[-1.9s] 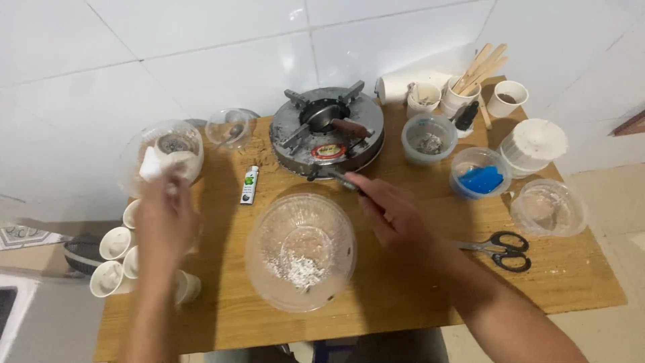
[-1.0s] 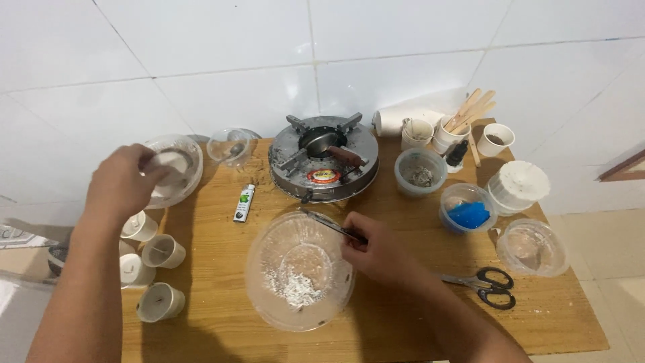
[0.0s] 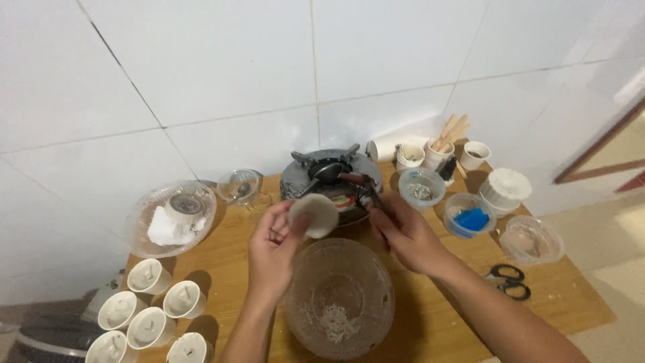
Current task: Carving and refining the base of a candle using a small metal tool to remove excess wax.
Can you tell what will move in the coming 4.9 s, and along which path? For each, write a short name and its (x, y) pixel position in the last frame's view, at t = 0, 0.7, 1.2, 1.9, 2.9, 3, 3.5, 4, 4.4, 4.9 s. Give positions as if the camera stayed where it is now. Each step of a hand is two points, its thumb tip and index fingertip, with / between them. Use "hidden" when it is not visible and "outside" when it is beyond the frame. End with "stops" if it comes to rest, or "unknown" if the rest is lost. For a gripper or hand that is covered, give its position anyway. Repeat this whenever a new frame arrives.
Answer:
short white wax candle disc: (313, 216) (271, 209) (280, 219) (292, 234) (351, 236) (361, 226) (367, 227) (389, 224) (398, 221) (399, 226)
slim metal craft knife: (374, 200) (342, 161) (338, 173) (333, 188) (389, 235) (405, 228) (412, 228) (422, 221) (419, 220) (415, 218)
left hand: (304, 220)/(300, 203) (258, 214)/(264, 203) (253, 211)/(254, 207) (280, 238)/(291, 213) unknown
right hand: (372, 211)/(373, 222) (343, 182)/(341, 176) (168, 217)/(161, 206) (323, 199)/(319, 192) (363, 237)/(377, 242) (373, 231)/(373, 223) (379, 226)/(380, 225) (403, 244)/(395, 220) (397, 209)/(399, 208) (402, 210)/(406, 209)

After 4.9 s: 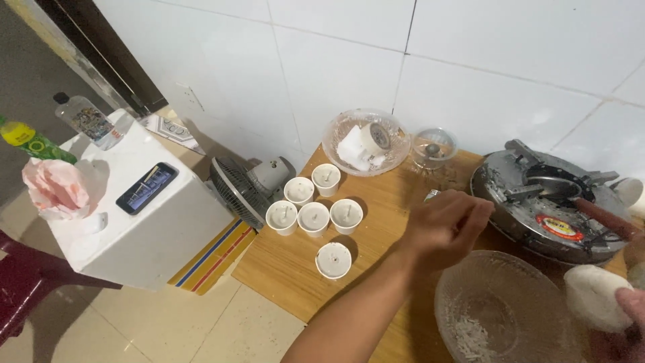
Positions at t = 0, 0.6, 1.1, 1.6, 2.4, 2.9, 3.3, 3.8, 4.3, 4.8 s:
short white wax candle disc: (599, 297) (598, 297) (580, 308) (568, 310) (584, 278) (573, 297) (554, 284) (557, 266) (539, 246) (515, 215)
slim metal craft knife: outside outside outside outside outside outside outside (631, 275) outside (605, 252)
left hand: (485, 210)/(484, 221) (479, 203)/(476, 214) (478, 198)/(482, 206) (479, 193)/(483, 199) (486, 181)/(490, 188) (473, 193)/(478, 197) (500, 202)/(500, 204) (549, 247)/(549, 240) (528, 241)/(524, 234) (504, 224)/(498, 209)
right hand: (623, 286)/(628, 287) (625, 292)/(631, 305) (609, 302)/(614, 310) (590, 307)/(579, 311) (614, 274)/(605, 284) (597, 289)/(597, 299) (579, 277)/(569, 288) (568, 270)/(553, 264) (602, 260)/(572, 241) (626, 264)/(577, 247)

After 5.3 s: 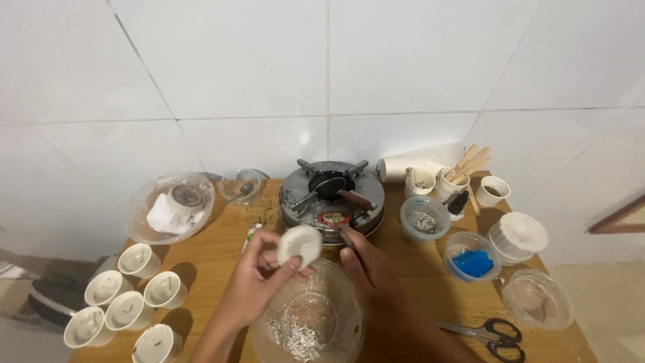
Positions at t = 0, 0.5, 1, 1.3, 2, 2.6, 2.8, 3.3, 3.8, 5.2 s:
short white wax candle disc: (299, 247) (321, 253) (296, 246) (305, 257) (305, 256) (308, 258) (308, 258) (314, 264) stops
slim metal craft knife: (347, 240) (344, 245) (342, 250) (326, 267) (340, 253) (323, 266) (323, 272) (328, 277) (329, 278) (322, 274)
left hand: (297, 264)/(290, 250) (310, 262)/(323, 235) (299, 260)/(306, 232) (310, 276)/(314, 249) (310, 275)/(314, 258) (312, 279)/(319, 252) (314, 279)/(321, 254) (320, 282)/(323, 258) (318, 285)/(318, 254) (319, 285)/(315, 257)
right hand: (344, 252)/(335, 227) (332, 256)/(331, 224) (342, 257)/(326, 232) (332, 272)/(323, 233) (344, 261)/(338, 248) (328, 271)/(334, 230) (324, 277)/(333, 231) (322, 281)/(326, 237) (323, 283)/(327, 231) (323, 277)/(324, 235)

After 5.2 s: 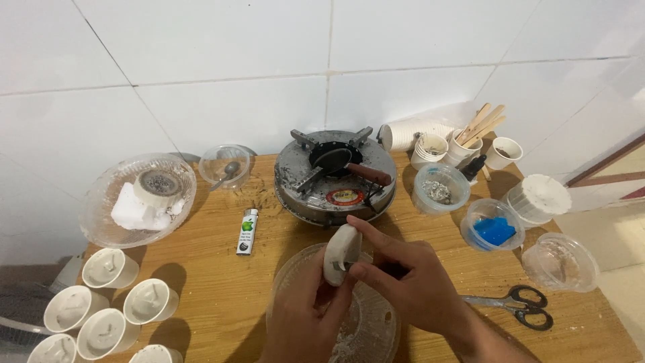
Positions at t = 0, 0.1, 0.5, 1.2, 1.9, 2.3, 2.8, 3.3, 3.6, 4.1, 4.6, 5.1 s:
right hand: (355, 269)/(351, 218) (355, 268)/(351, 219) (354, 265)/(351, 219) (354, 263)/(351, 219) (355, 262)/(353, 219) (356, 264)/(353, 221) (345, 279)/(350, 211) (349, 271)/(349, 215) (351, 268)/(350, 217) (352, 266)/(349, 218) stops

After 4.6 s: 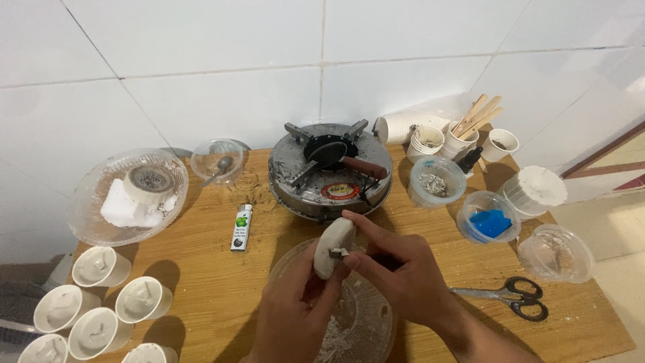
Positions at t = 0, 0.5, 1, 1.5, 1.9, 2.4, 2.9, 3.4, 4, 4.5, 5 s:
slim metal craft knife: (342, 254) (341, 254) (343, 252) (342, 251) (343, 251) (343, 250) (345, 249) (348, 245) (345, 273) (341, 267) (335, 259)
left hand: (344, 270)/(336, 232) (341, 272)/(339, 239) (341, 272)/(339, 239) (341, 272)/(340, 237) (339, 274)/(339, 239) (343, 273)/(340, 239) (343, 273)/(340, 237) (348, 274)/(343, 246) (329, 276)/(314, 228) (326, 272)/(312, 229) (328, 267)/(312, 230)
right hand: (348, 257)/(344, 214) (349, 257)/(346, 214) (350, 255)/(346, 215) (351, 254)/(347, 214) (352, 254)/(347, 215) (352, 253)/(347, 215) (354, 252)/(349, 215) (356, 250)/(350, 216) (337, 277)/(343, 209) (336, 271)/(342, 216) (344, 263)/(344, 216)

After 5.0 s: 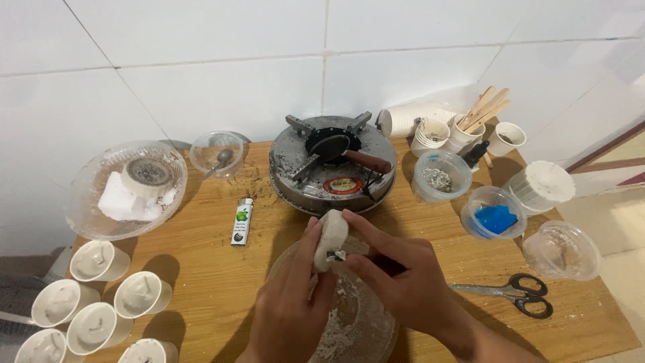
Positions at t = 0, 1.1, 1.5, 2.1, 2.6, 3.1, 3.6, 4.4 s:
left hand: (332, 264)/(315, 226) (317, 260)/(311, 224) (316, 260)/(313, 225) (315, 261)/(312, 223) (313, 260)/(314, 223) (322, 259)/(312, 222) stops
right hand: (347, 260)/(348, 212) (338, 271)/(344, 208) (344, 264)/(345, 209) (343, 265)/(345, 207) (351, 255)/(345, 210) (347, 258)/(344, 207) stops

